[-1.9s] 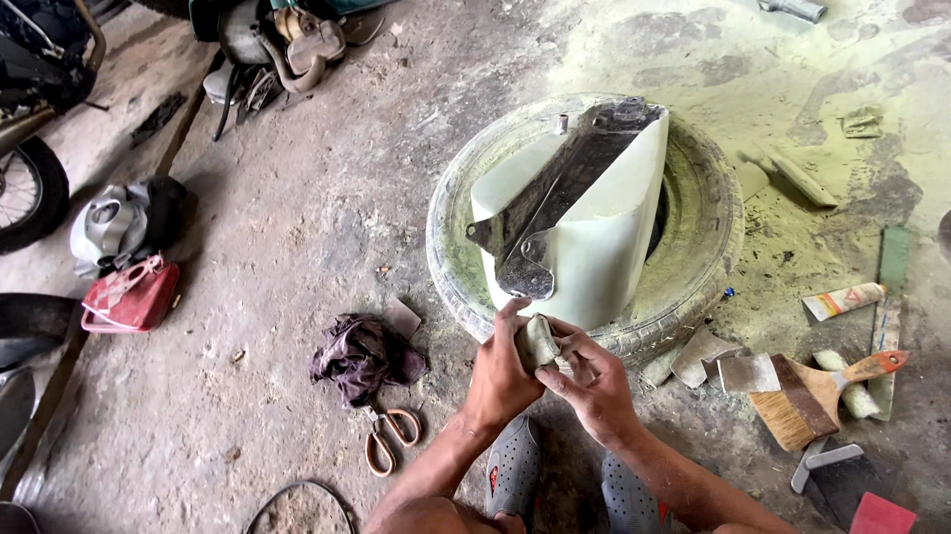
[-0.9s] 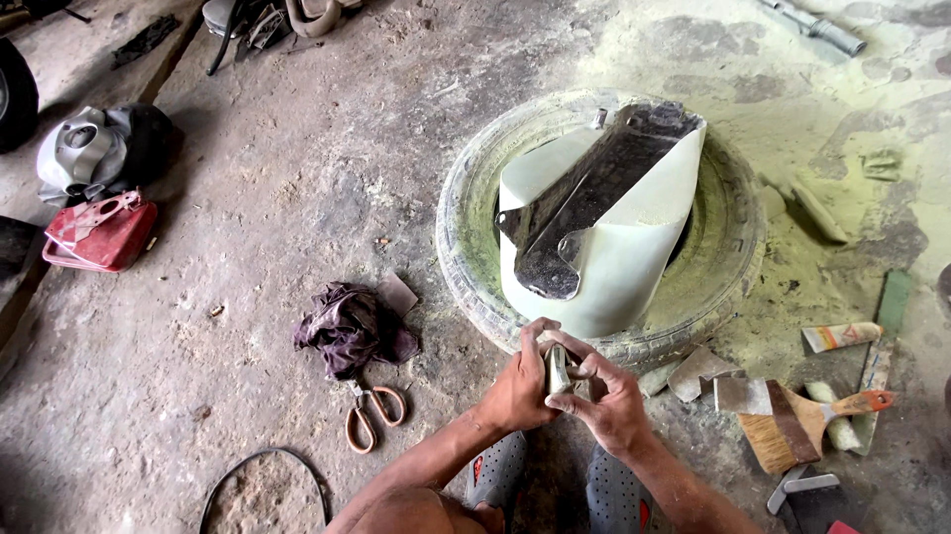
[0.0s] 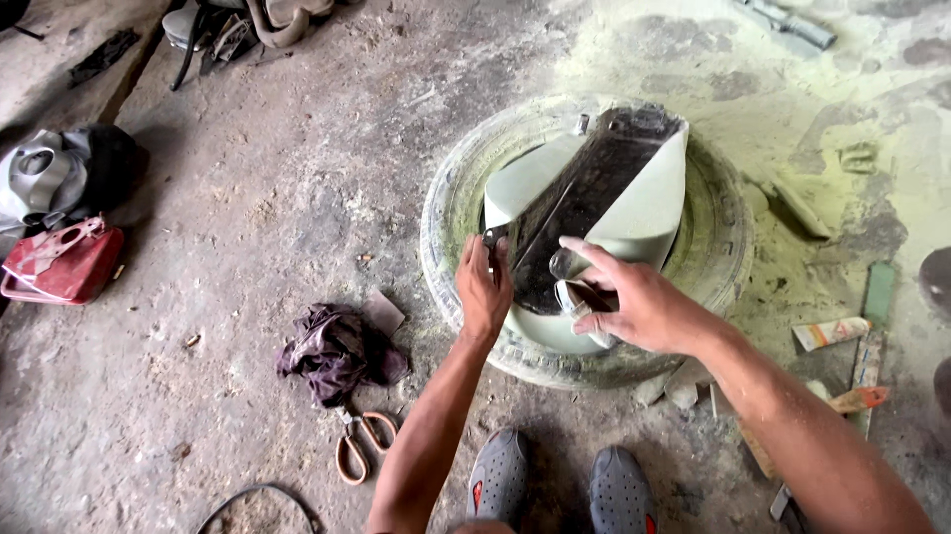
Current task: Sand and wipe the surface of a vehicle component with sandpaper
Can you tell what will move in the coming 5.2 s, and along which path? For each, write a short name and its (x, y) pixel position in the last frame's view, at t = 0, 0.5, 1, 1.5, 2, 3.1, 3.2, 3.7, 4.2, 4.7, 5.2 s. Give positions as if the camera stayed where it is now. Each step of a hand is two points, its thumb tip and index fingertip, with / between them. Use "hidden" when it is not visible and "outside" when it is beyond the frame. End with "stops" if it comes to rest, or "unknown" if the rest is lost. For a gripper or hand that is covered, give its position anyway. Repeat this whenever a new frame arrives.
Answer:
pale green motorcycle fuel tank: (588, 220) (549, 229) (556, 260) (567, 268) (571, 255) (711, 248) (704, 235) (679, 233) (668, 240) (703, 208) (752, 154)
sandpaper-wrapped sanding block: (582, 304) (594, 332) (628, 401) (642, 436) (635, 414) (833, 387) (831, 358) (789, 362) (721, 388) (730, 359) (849, 248)
left hand: (504, 248)/(496, 256) (510, 240)/(505, 248) (448, 263)/(458, 241) (487, 295)/(486, 285) (487, 262)/(523, 256) (815, 164)/(780, 144) (792, 157)/(774, 138) (573, 298)/(564, 305) (580, 286)/(592, 307) (639, 214)/(572, 203) (699, 146)/(685, 97)
right hand: (570, 332)/(575, 238) (583, 371)/(577, 298) (628, 433)/(628, 363) (644, 466)/(655, 396) (634, 446)/(658, 386) (880, 408)/(853, 359) (869, 371)/(842, 340) (826, 380)/(811, 336) (750, 410)/(753, 365) (753, 374)/(772, 328) (890, 239)/(868, 224)

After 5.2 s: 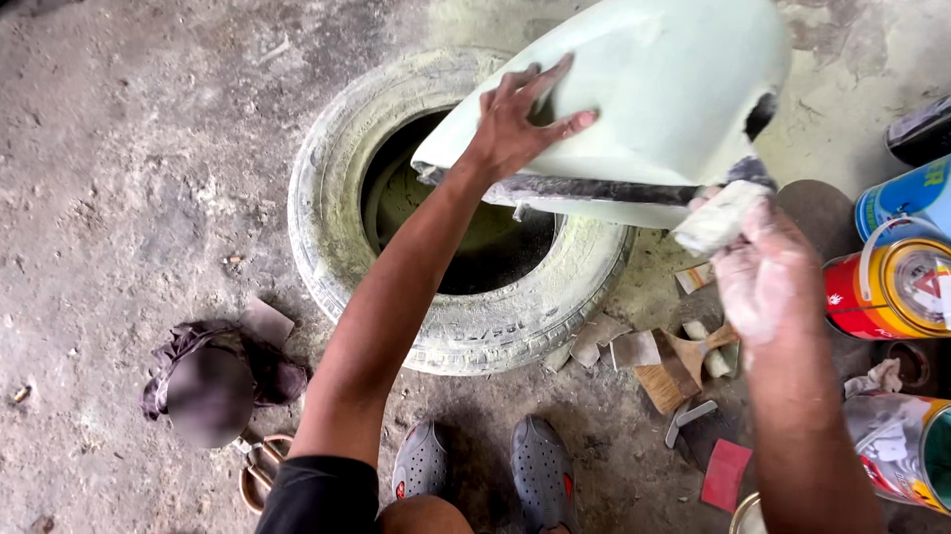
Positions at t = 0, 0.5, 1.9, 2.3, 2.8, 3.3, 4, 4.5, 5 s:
pale green motorcycle fuel tank: (632, 111) (624, 112) (454, 212) (449, 178) (464, 224) (455, 220) (444, 217) (436, 221) (452, 218)
sandpaper-wrapped sanding block: (721, 218) (758, 190) (590, 371) (598, 356) (627, 377) (598, 370) (619, 385) (610, 349) (588, 353)
left hand: (578, 112)/(561, 51) (395, 158)/(418, 166) (244, 136)/(250, 156) (373, 97)/(384, 90) (375, 141)/(375, 164) (433, 124)/(409, 82) (517, 105)/(499, 123) (498, 98)/(471, 132) (521, 100)/(499, 120)
right hand: (755, 209)/(736, 191) (796, 177)/(773, 165) (610, 371)/(591, 317) (604, 372)/(595, 305) (592, 408)/(607, 319) (573, 399)/(603, 313) (582, 409)/(642, 336) (602, 360)/(612, 330) (557, 377)/(580, 343)

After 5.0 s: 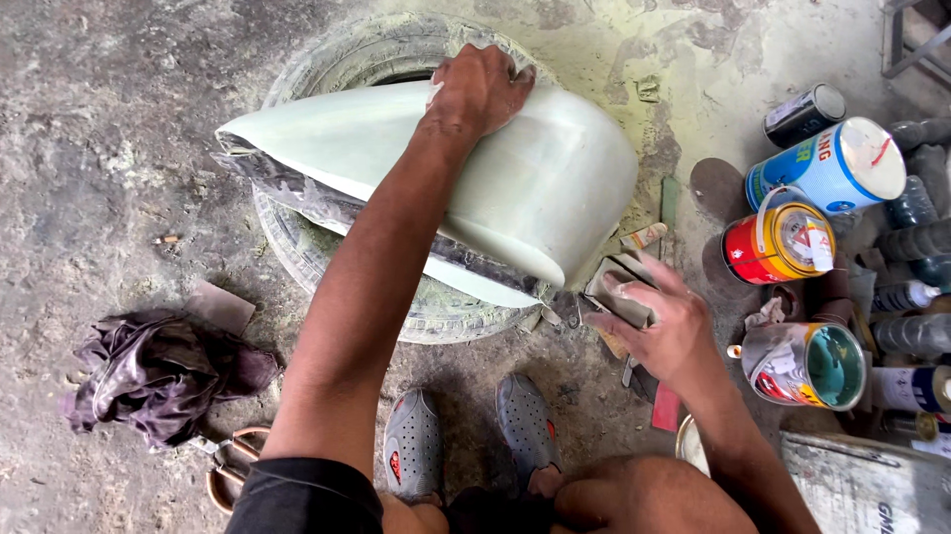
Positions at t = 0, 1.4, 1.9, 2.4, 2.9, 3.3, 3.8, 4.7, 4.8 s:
pale green motorcycle fuel tank: (453, 185) (441, 185) (440, 186) (443, 187) (438, 184) stops
sandpaper-wrapped sanding block: (621, 294) (608, 275) (607, 274) (614, 272) (610, 261) (613, 266) (610, 263) (604, 262) (613, 244)
left hand: (529, 68)/(499, 88) (471, 104)/(517, 78) (488, 100)/(517, 73) (489, 94)/(509, 73) (489, 91)/(513, 64) (485, 94)/(505, 67) (492, 80)/(496, 75) (473, 99)/(486, 72) (473, 102)/(487, 71)
right hand: (596, 318)/(611, 287) (599, 256)/(604, 257) (596, 256)/(600, 257) (596, 258)/(601, 255) (600, 254)/(599, 254) (604, 252)/(601, 255) (599, 255)/(604, 250) (596, 253)/(590, 254) (599, 243)/(598, 240)

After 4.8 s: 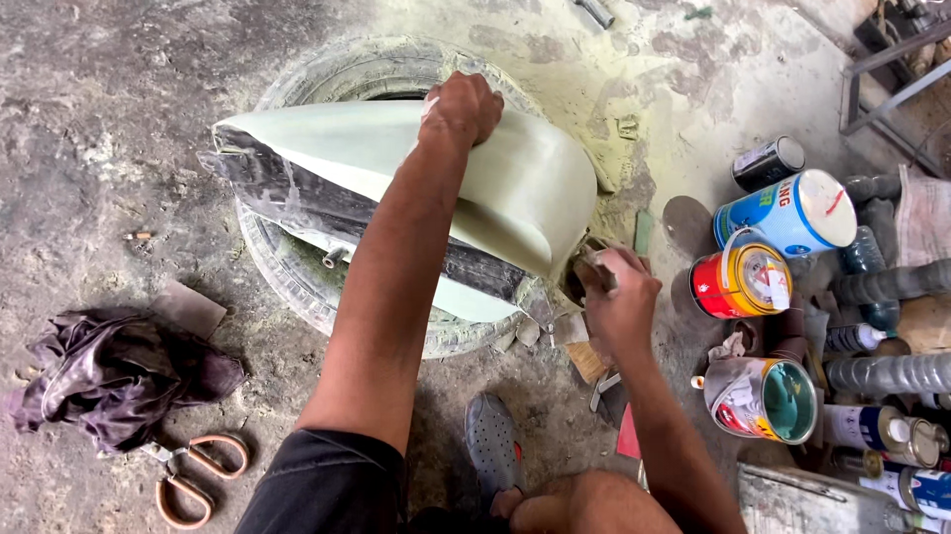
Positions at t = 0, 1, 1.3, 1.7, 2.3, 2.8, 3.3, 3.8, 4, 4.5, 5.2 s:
pale green motorcycle fuel tank: (423, 202) (428, 196) (426, 191) (421, 195) (427, 196) (426, 194) (422, 195) (423, 195) (425, 192) (421, 193) (449, 195)
sandpaper-wrapped sanding block: (591, 273) (582, 274) (586, 269) (578, 284) (573, 296) (578, 297) (590, 291) (586, 268) (591, 293) (588, 296) (635, 285)
left hand: (469, 126)/(484, 98) (469, 120)/(486, 98) (470, 118)/(486, 97) (469, 116)/(485, 93) (473, 113)/(488, 96) (474, 115)/(483, 98) (480, 108)/(486, 97) (482, 112)/(487, 100) (483, 111)/(486, 100) (466, 107)/(483, 93) (502, 94)/(484, 111)
right hand: (579, 271)/(578, 268) (576, 264)/(579, 261) (576, 256)/(577, 259) (572, 271)/(562, 266) (571, 276)/(571, 279) (574, 273)/(575, 278) (583, 275)/(580, 275) (578, 270)/(584, 266) (576, 280)/(583, 275) (578, 282)/(580, 283) (632, 305)/(626, 279)

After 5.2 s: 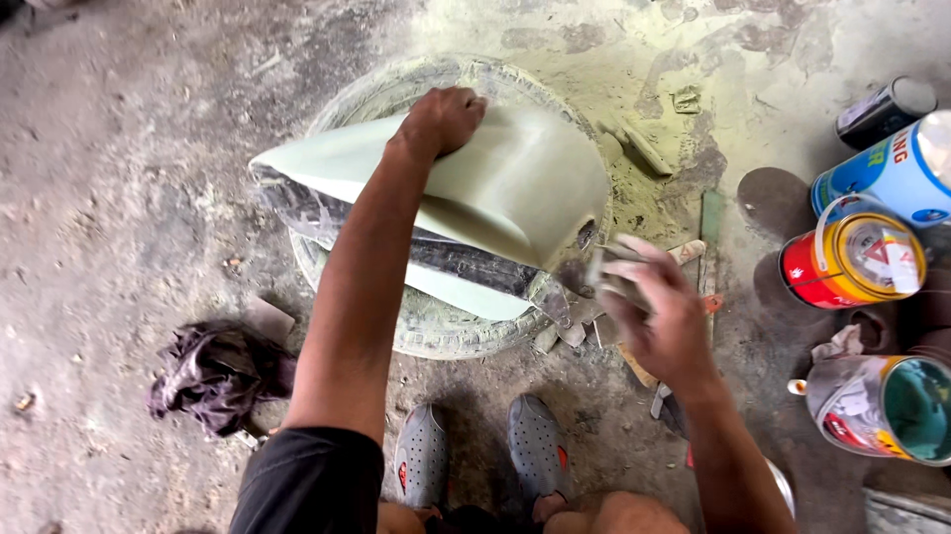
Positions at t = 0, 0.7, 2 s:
sandpaper-wrapped sanding block: (612, 276) (605, 244) (591, 252)
right hand: (605, 298)/(606, 270) (584, 243)/(593, 229) (581, 230)/(593, 221)

